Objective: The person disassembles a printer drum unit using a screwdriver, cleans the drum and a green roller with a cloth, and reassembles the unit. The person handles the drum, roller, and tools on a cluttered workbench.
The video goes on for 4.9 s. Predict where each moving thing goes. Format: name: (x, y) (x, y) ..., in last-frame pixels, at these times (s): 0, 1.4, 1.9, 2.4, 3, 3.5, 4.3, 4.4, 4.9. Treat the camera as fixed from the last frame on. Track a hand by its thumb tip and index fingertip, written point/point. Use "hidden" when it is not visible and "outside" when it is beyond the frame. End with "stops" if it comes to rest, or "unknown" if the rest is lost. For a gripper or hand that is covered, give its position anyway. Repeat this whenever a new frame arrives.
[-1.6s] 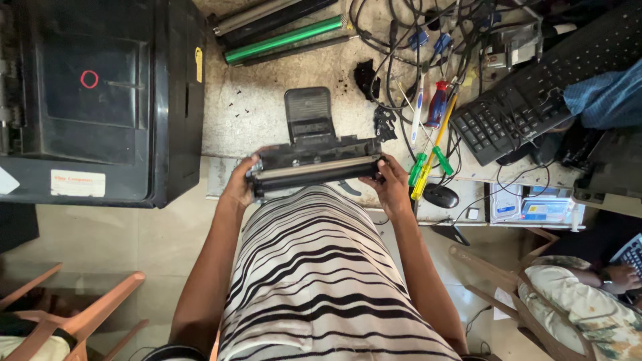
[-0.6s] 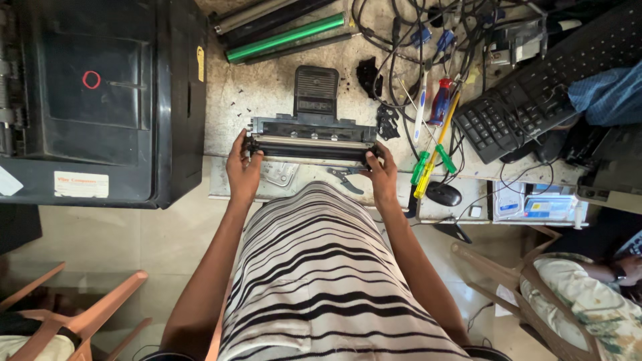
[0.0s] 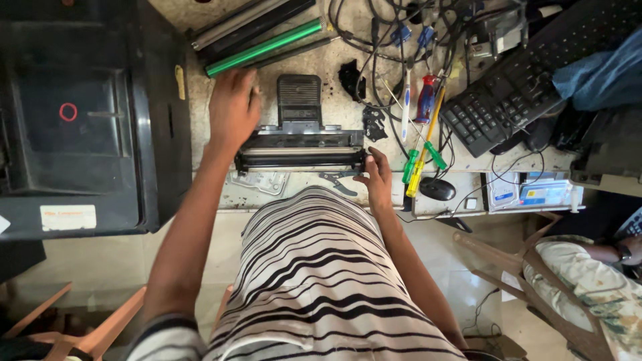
black toner cartridge unit: (300, 144) (303, 167) stops
black roller with metal tips: (286, 54) (292, 79) (284, 92) (326, 106) (371, 181) (351, 148) (383, 142) (398, 147) (365, 147)
blue checked cloth: (600, 77) (590, 73) (594, 89) (607, 132) (438, 129) (480, 161) (418, 132) (375, 167) (452, 151)
left hand: (254, 91)/(253, 71) (276, 137)/(272, 132) (269, 156)/(282, 150) (303, 154)/(304, 147) (327, 226)/(329, 222) (312, 197)/(310, 196) (332, 213)/(325, 200) (339, 211)/(333, 194) (323, 197)/(322, 180)
right hand: (369, 155)/(368, 145) (583, 55)/(618, 59) unknown

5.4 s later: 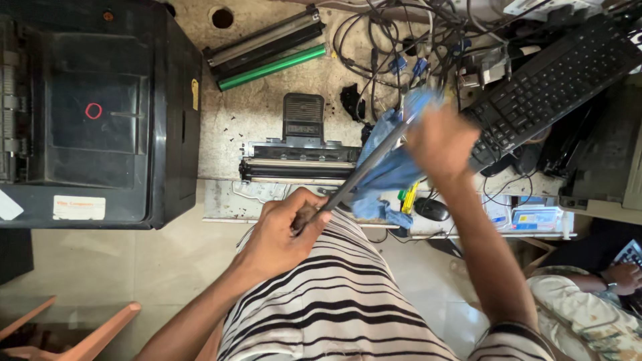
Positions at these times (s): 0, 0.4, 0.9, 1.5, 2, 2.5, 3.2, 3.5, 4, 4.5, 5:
black roller with metal tips: (359, 173) (370, 165) (367, 163) (366, 175) (367, 175) (338, 167) (297, 172) (313, 168) (340, 182) (355, 149) (369, 160)
blue checked cloth: (389, 160) (366, 191) (378, 175) (414, 165) (406, 196) (408, 193) (375, 182) (370, 163) (395, 162) (355, 166) (392, 162)
left hand: (327, 217)/(322, 210) (332, 204)/(334, 191) (326, 210)/(327, 195) (336, 219)/(331, 209) (329, 207)/(327, 197) (313, 209)/(307, 191) (330, 169)/(324, 154) (311, 160)/(325, 156) (282, 156)/(311, 168) (319, 189)/(306, 216) (319, 215)/(309, 226)
right hand: (407, 123)/(427, 111) (373, 221)/(349, 189) (363, 208)/(363, 192) (447, 119)/(459, 93) (446, 186)/(420, 152) (444, 188)/(418, 152) (361, 207)/(374, 174) (366, 163)/(379, 135) (401, 149)/(400, 132) (351, 196)/(357, 192) (435, 117)/(407, 123)

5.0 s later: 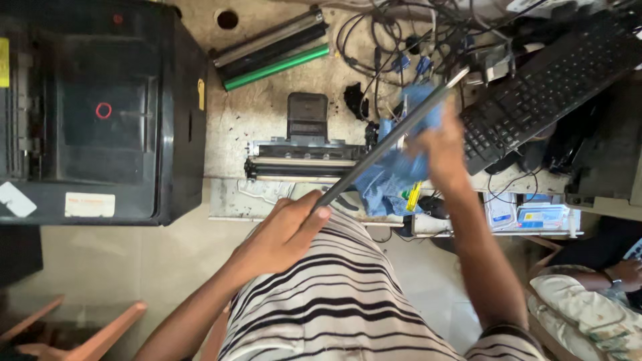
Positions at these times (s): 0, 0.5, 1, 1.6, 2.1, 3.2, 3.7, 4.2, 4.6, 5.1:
black roller with metal tips: (373, 157) (370, 164) (364, 173) (377, 163) (342, 151) (354, 163) (359, 149) (343, 166) (368, 144) (359, 165)
blue checked cloth: (396, 160) (444, 178) (370, 176) (366, 193) (356, 174) (402, 162) (354, 169) (359, 179) (373, 172) (376, 179)
left hand: (323, 213)/(314, 224) (324, 201)/(306, 200) (330, 218)/(311, 240) (330, 200)/(316, 197) (311, 197)/(314, 208) (319, 202)/(306, 205) (328, 212)/(330, 205) (329, 209)/(317, 223) (330, 197)/(322, 205) (316, 197)/(304, 194)
right hand: (439, 115)/(410, 121) (499, 134)/(493, 133) (380, 166)/(381, 164) (379, 199)/(358, 171) (345, 197)/(328, 182) (446, 123)/(448, 98) (331, 200)/(336, 193) (372, 145)/(375, 132) (393, 138)/(387, 115) (405, 153)/(396, 126)

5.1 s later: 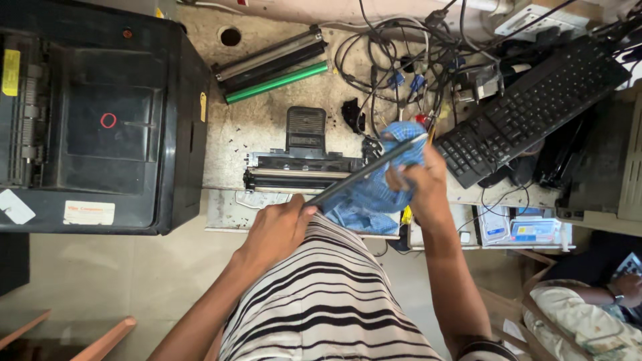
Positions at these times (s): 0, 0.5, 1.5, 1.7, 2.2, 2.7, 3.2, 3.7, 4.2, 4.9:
black roller with metal tips: (356, 178) (354, 164) (276, 140) (275, 147) (265, 158) (260, 167) (312, 212) (314, 255) (349, 239) (313, 194)
blue checked cloth: (373, 191) (350, 184) (364, 200) (470, 154) (547, 146) (542, 125) (512, 123) stops
left hand: (313, 209)/(301, 206) (328, 204)/(324, 209) (249, 27)/(256, 67) (252, 49)/(259, 81) (234, 63)/(245, 92) (233, 69)/(241, 103) (329, 124)/(328, 149) (359, 181)/(349, 201) (271, 203)/(272, 195) (251, 192)/(248, 183)
right hand: (401, 166)/(392, 140) (338, 169)/(336, 173) (394, 192)/(383, 182) (535, 104)/(540, 104) (547, 75)/(552, 71) (542, 82)/(547, 72) (342, 215)/(336, 200) (315, 269)/(302, 258) (359, 241)/(348, 231) (304, 198)/(298, 189)

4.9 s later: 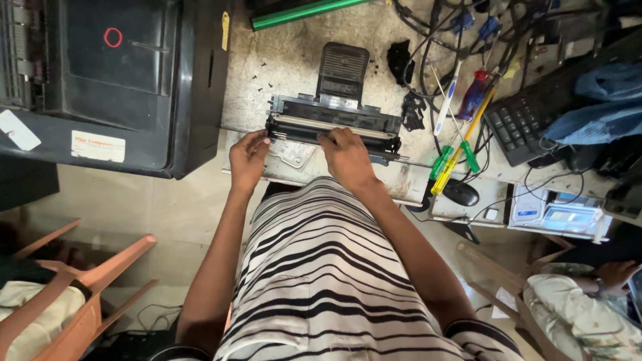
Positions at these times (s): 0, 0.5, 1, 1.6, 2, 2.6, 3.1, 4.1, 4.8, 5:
black roller with metal tips: (336, 146) (324, 141) (324, 141) (325, 138) (325, 140) (330, 144) stops
left hand: (271, 135)/(268, 125) (268, 138)/(266, 125) (269, 140)/(262, 124) (266, 128)/(267, 122) (266, 130)/(268, 124) (267, 136)/(266, 129) (269, 134)/(267, 129) (277, 137)/(271, 130) (292, 149)/(289, 130) (343, 164)/(356, 151)
right hand: (326, 149)/(321, 139) (315, 149)/(311, 141) (311, 152)/(301, 139) (311, 150)/(305, 136) (312, 150)/(308, 136) (392, 165)/(390, 157) (391, 161)/(391, 155) stops

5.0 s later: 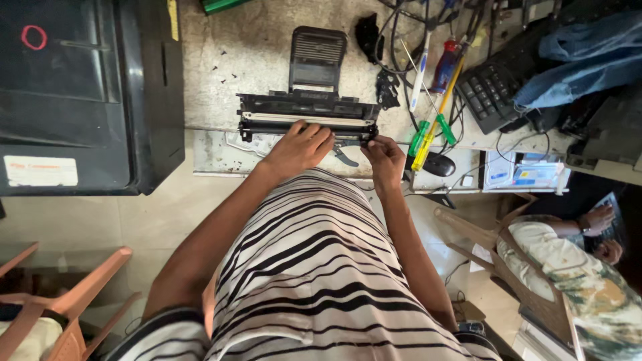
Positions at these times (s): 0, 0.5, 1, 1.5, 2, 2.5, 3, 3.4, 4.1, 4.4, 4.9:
left hand: (320, 150)/(332, 135) (334, 142)/(337, 133) (333, 142)/(337, 131) (337, 142)/(341, 129) (333, 146)/(341, 131) (236, 136)/(226, 122) (246, 139)/(240, 120) (247, 131)/(238, 120) (247, 122)/(239, 113) (246, 122)/(237, 112) (247, 128)/(240, 116)

